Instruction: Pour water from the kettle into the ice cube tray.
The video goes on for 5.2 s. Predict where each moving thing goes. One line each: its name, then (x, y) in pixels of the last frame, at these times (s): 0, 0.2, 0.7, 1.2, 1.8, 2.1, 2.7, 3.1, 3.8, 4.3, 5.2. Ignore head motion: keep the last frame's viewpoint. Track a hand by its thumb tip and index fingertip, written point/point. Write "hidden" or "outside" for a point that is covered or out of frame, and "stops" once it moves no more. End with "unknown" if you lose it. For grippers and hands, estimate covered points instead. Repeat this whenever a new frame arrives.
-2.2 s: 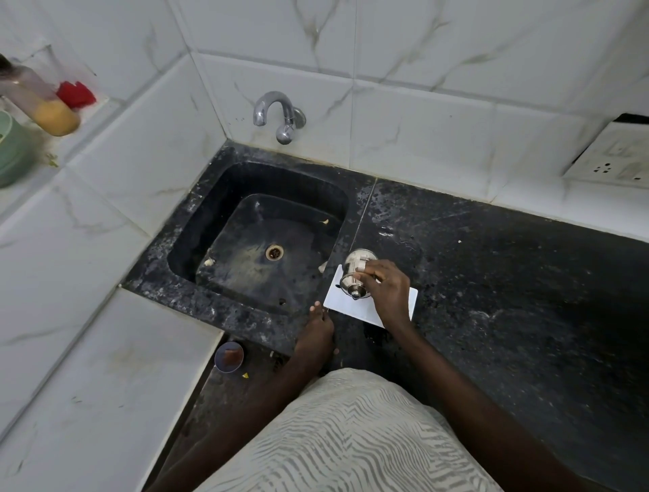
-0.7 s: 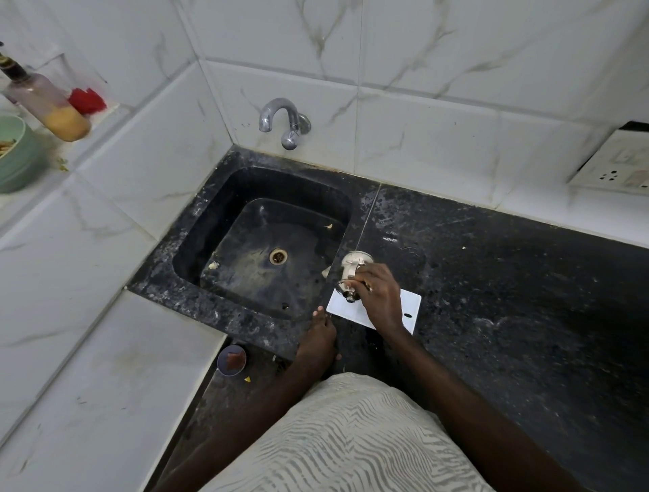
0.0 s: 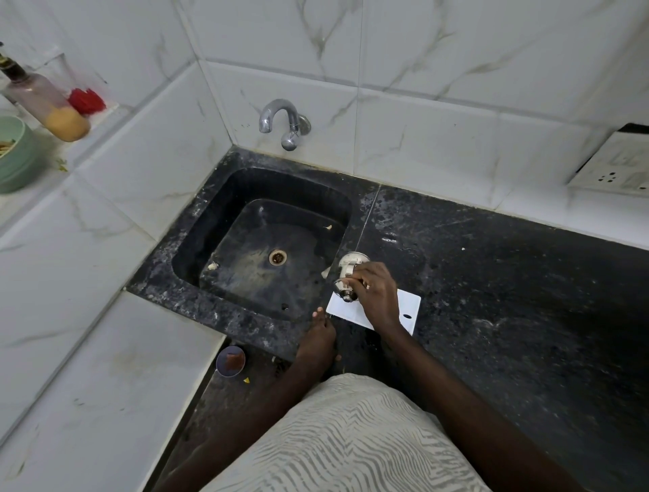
small steel kettle: (350, 275) (344, 273) (338, 266) (337, 263) (337, 259) (339, 258) (359, 258) (385, 246) (392, 247) stops
white ice cube tray: (369, 308) (369, 308) (369, 308) (369, 308) (369, 308) (369, 308) (369, 308) (369, 308) (369, 308) (374, 306) (352, 315)
left hand: (335, 348)/(322, 308) (336, 350)/(322, 308) (335, 352)/(321, 308) (336, 353)/(322, 309) (337, 352)/(322, 309) (336, 354)/(323, 310) (335, 352)/(321, 308) (335, 352)/(321, 308) (335, 354)/(323, 308) (321, 302)/(326, 302) (307, 314)/(308, 314)
right hand: (352, 280)/(351, 279) (344, 279)/(346, 278) (337, 274)/(339, 271) (333, 273)/(338, 271) (335, 271)/(338, 270) (338, 268)/(341, 268) (369, 246)/(374, 249) (394, 227)/(397, 233) (404, 225)/(403, 233) (419, 317)/(420, 317) (398, 327)/(401, 312)

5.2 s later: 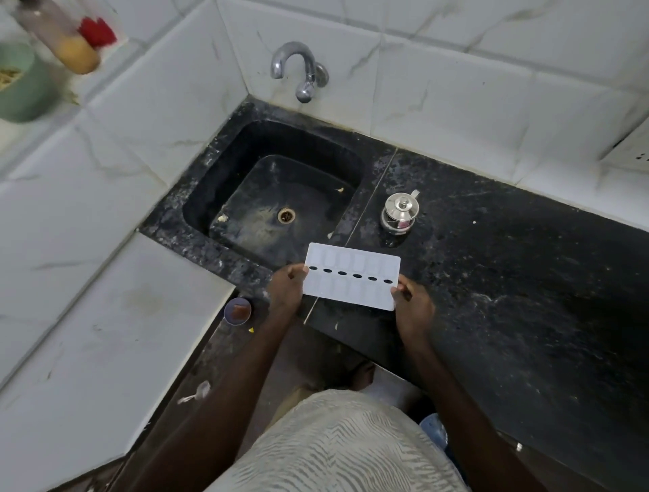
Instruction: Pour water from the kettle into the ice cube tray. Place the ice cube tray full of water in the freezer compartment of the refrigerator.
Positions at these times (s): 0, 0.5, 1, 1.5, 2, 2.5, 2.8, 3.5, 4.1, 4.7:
white ice cube tray: (351, 276) (307, 329) (285, 376) (231, 386) (190, 434) outside outside outside outside outside
left hand: (305, 269)/(307, 269) (251, 340)/(256, 339) (224, 397)/(230, 393) (171, 427)/(180, 428) outside outside outside outside outside outside
right hand: (394, 291)/(399, 278) (357, 335)/(359, 317) (340, 377)/(339, 358) (285, 365)/(278, 351) (219, 378)/(209, 375) (166, 479)/(156, 486) outside outside outside outside

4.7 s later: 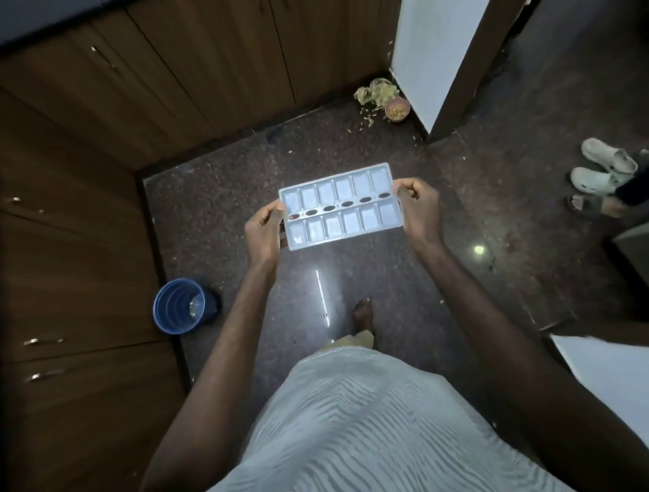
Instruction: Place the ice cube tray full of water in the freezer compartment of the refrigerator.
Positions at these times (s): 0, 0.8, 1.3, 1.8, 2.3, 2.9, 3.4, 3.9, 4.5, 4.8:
white ice cube tray: (340, 206) (403, 40) outside outside outside outside outside outside outside outside
left hand: (282, 208)/(288, 203) (342, 46)/(347, 47) outside outside outside outside outside outside outside outside
right hand: (398, 190)/(391, 188) (463, 2)/(457, 9) outside outside outside outside outside outside outside outside

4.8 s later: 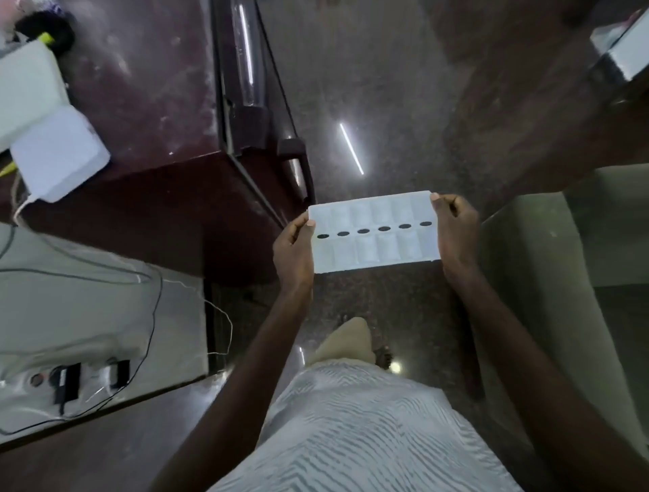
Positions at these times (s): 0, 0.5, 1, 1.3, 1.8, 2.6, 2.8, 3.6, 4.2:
white ice cube tray: (374, 231) (454, 149) (509, 82) (530, 49) (527, 8) outside outside (418, 18) (350, 54)
left hand: (311, 224)/(310, 215) (399, 144)/(401, 136) (456, 73)/(457, 68) (477, 47)/(475, 41) (477, 20)/(476, 11) (418, 10)/(409, 1) (422, 18)/(412, 6) (410, 48)/(411, 41) (301, 131)/(297, 168)
right hand: (436, 193)/(430, 207) (517, 116)/(510, 132) (571, 52)/(558, 73) (592, 13)/(578, 37) outside outside outside outside (332, 3)/(351, 6)

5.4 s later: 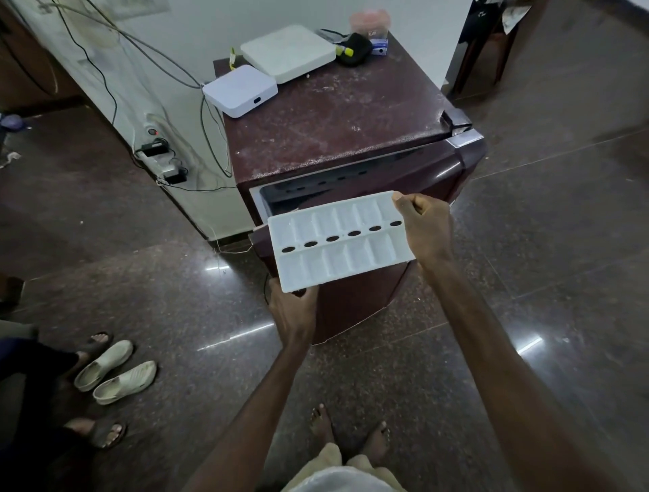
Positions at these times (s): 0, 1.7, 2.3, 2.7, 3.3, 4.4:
white ice cube tray: (342, 239) hidden hidden hidden (384, 272) (341, 187)
maroon refrigerator door: (375, 188) hidden hidden hidden (491, 262) (491, 262)

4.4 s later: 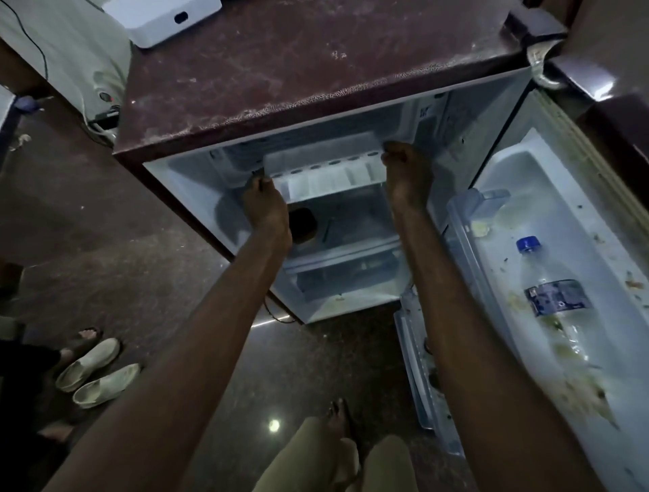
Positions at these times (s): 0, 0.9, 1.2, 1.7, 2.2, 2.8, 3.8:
white ice cube tray: (326, 166) hidden hidden (310, 142) stops
maroon refrigerator door: (563, 284) (563, 284) (563, 284) (563, 284) (571, 330) (522, 307) (381, 258)

